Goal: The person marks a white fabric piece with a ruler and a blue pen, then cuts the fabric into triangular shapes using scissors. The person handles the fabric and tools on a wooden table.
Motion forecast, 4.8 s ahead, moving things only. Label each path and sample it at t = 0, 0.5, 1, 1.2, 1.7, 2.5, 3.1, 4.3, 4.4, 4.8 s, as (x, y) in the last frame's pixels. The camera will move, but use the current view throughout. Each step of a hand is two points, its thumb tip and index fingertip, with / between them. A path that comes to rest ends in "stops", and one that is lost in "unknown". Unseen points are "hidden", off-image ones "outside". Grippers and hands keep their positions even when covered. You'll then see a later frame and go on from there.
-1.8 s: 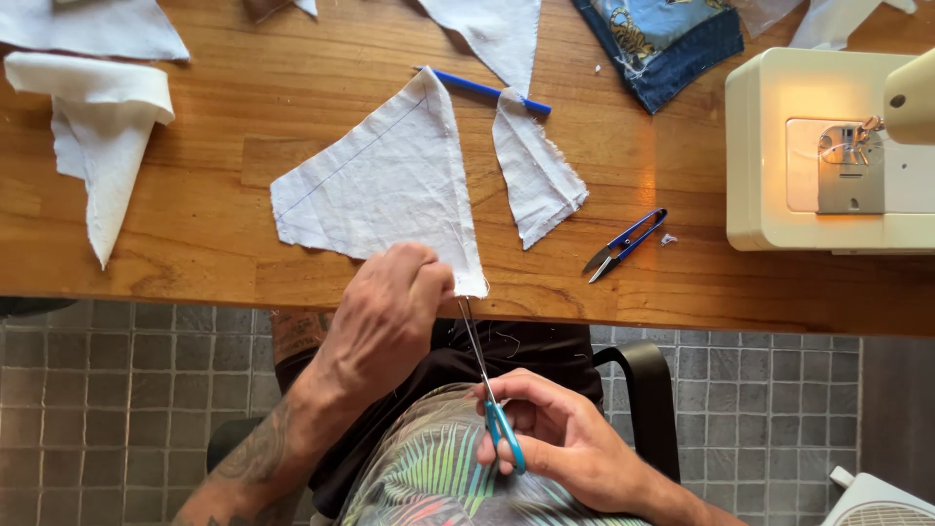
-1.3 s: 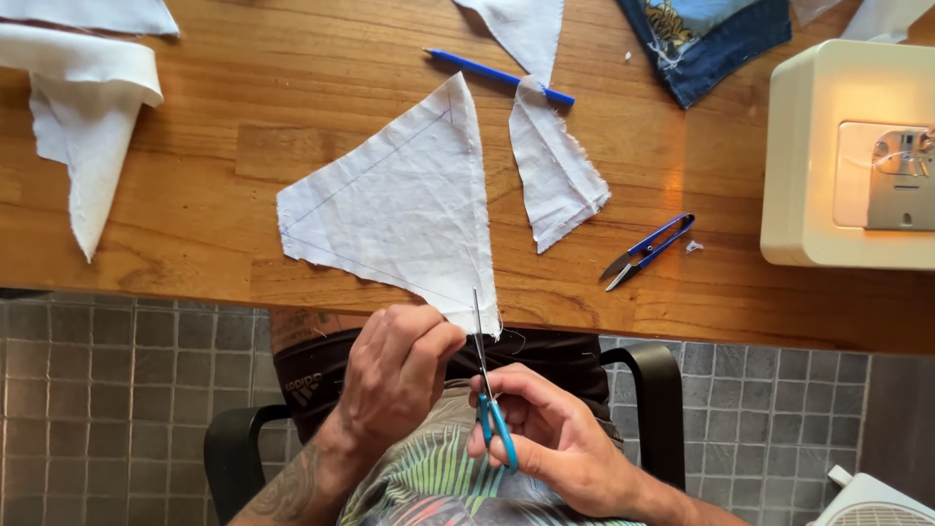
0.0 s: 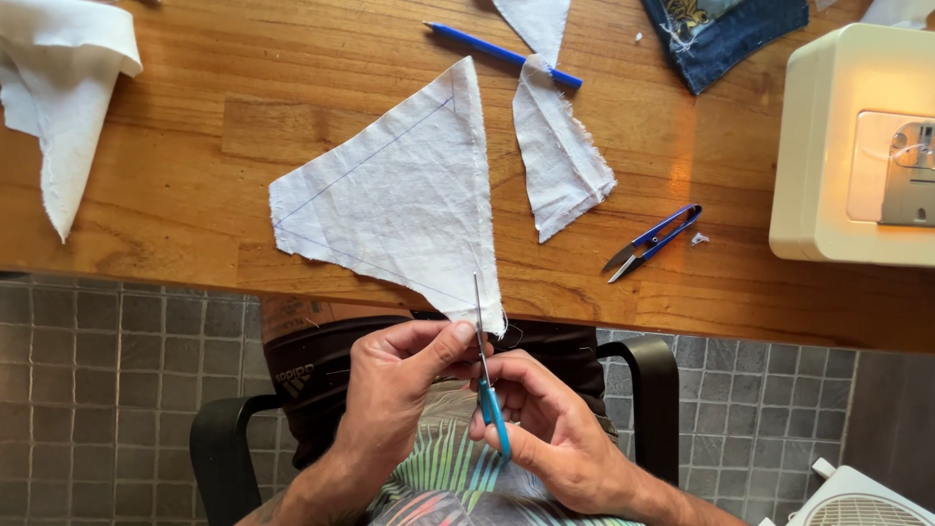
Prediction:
teal-handled scissors: (486, 383) (489, 388) (488, 380) (488, 382) (490, 385) (490, 375) (503, 395) (410, 399) stops
white fabric piece with blue pen lines: (406, 194) (406, 194) (411, 197) (410, 196) (411, 198) (410, 199) (414, 213) (405, 221) stops
left hand: (468, 328)/(477, 339) (471, 326)/(477, 337) (476, 330)/(478, 346) (474, 328)/(478, 343) (475, 327)/(481, 344) (473, 332)/(477, 354) (443, 344)/(443, 349) (368, 368)/(325, 359) (370, 370)/(325, 359) (357, 365)/(315, 353)
right hand: (485, 431)/(469, 376) (486, 439)/(475, 385) (490, 433)/(474, 377) (488, 435)/(476, 378) (491, 434)/(478, 381) (491, 427)/(479, 371) (530, 449)/(494, 400) (441, 436)/(407, 400) (430, 432)/(399, 400) (440, 430)/(410, 392)

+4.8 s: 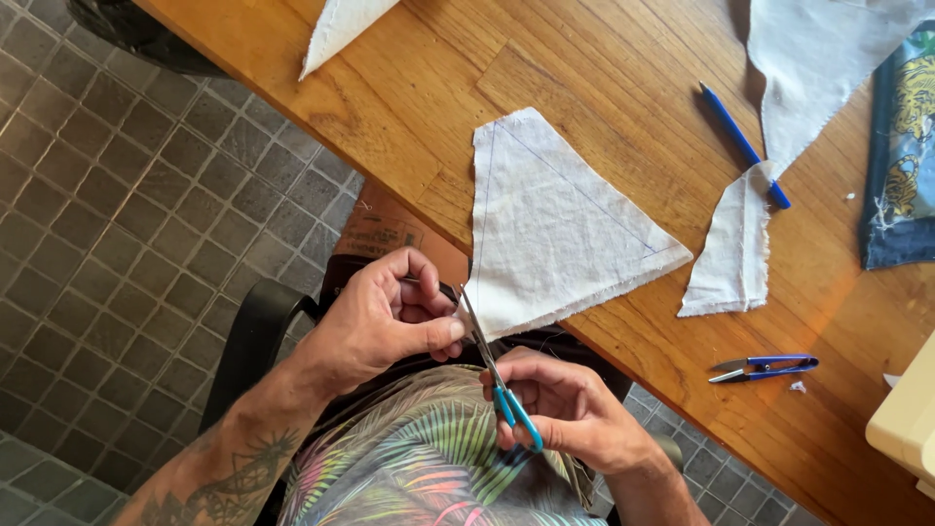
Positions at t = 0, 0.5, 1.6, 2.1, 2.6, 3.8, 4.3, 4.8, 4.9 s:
teal-handled scissors: (498, 383) (492, 372) (513, 366) (596, 350) (651, 282) (602, 417) (588, 404) (575, 396) (576, 392)
white fabric piece with blue pen lines: (557, 231) (554, 233) (555, 225) (555, 225) (548, 224) (627, 180) (634, 182) (630, 188) (626, 191)
tiny white fabric offcut: hidden hidden (454, 278) outside outside stops
left hand: (461, 330)/(429, 298) (463, 335)/(424, 294) (449, 297)/(415, 263) outside (493, 145)/(487, 124) (588, 303)/(589, 280) (605, 315)/(596, 303) (583, 334)/(595, 325) (580, 340)/(593, 333)
right hand: (520, 429)/(492, 378) (510, 421)/(486, 368) (526, 418)/(502, 359) (594, 412)/(585, 338) (627, 339)/(644, 273) (609, 464)/(590, 409) (602, 457)/(573, 395) (573, 445)/(563, 388) (576, 442)/(563, 385)

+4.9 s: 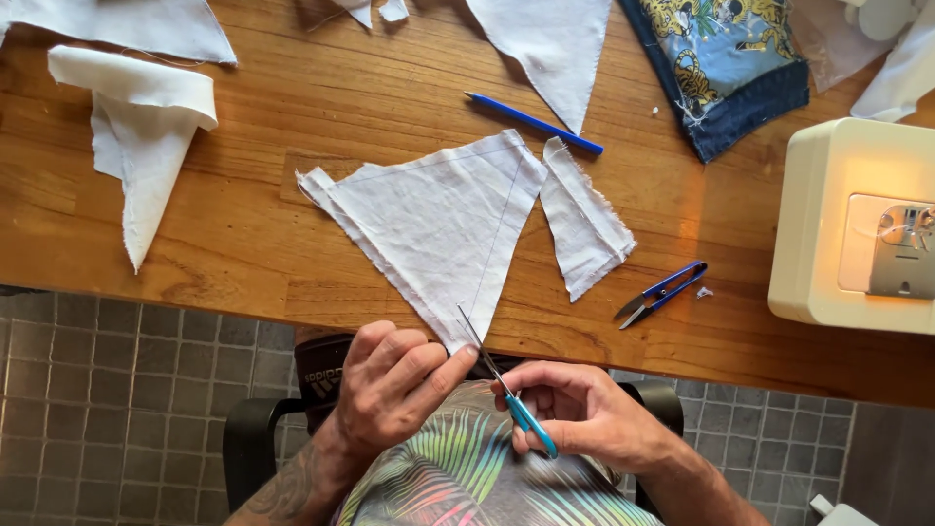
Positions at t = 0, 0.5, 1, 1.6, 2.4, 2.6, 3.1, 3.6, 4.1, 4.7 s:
teal-handled scissors: (508, 394) (508, 398) (508, 399) (504, 402) (495, 409) (497, 409) (498, 413) (493, 414) stops
white fabric piece with blue pen lines: (441, 219) (440, 227) (441, 227) (439, 235) (438, 237) stops
left hand: (454, 367)/(473, 351) (451, 377)/(474, 360) (449, 371)/(473, 357) (449, 377)/(468, 368) (442, 381)/(464, 368) (446, 381)/(464, 369) (436, 376)/(433, 332) (450, 352)/(433, 325) stops
right hand: (520, 441)/(498, 392) (522, 446)/(498, 394) (530, 441)/(500, 396) (523, 448)/(497, 400) (509, 456)/(487, 404) (511, 456)/(489, 405) (514, 461)/(491, 410) (509, 459)/(484, 410) (498, 452)/(474, 406) (507, 456)/(484, 408)

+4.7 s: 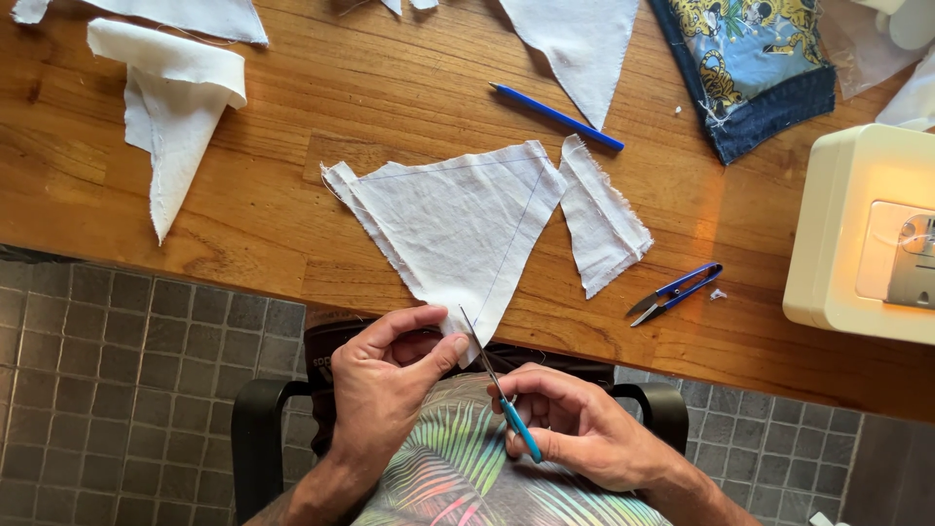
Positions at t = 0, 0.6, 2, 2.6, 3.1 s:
teal-handled scissors: (503, 397) (495, 391) (690, 182) (678, 167) (678, 167)
white fabric piece with blue pen lines: (457, 229) (458, 230) (436, 244) (432, 235) (450, 244)
left hand: (464, 342)/(445, 313) (466, 346)/(448, 316) (391, 346)/(380, 294) (357, 161)/(334, 126) (388, 164)/(390, 167)
right hand: (517, 442)/(496, 394) (506, 436)/(484, 391) (698, 236)/(699, 222) (514, 226)/(531, 196) (569, 227)/(567, 217)

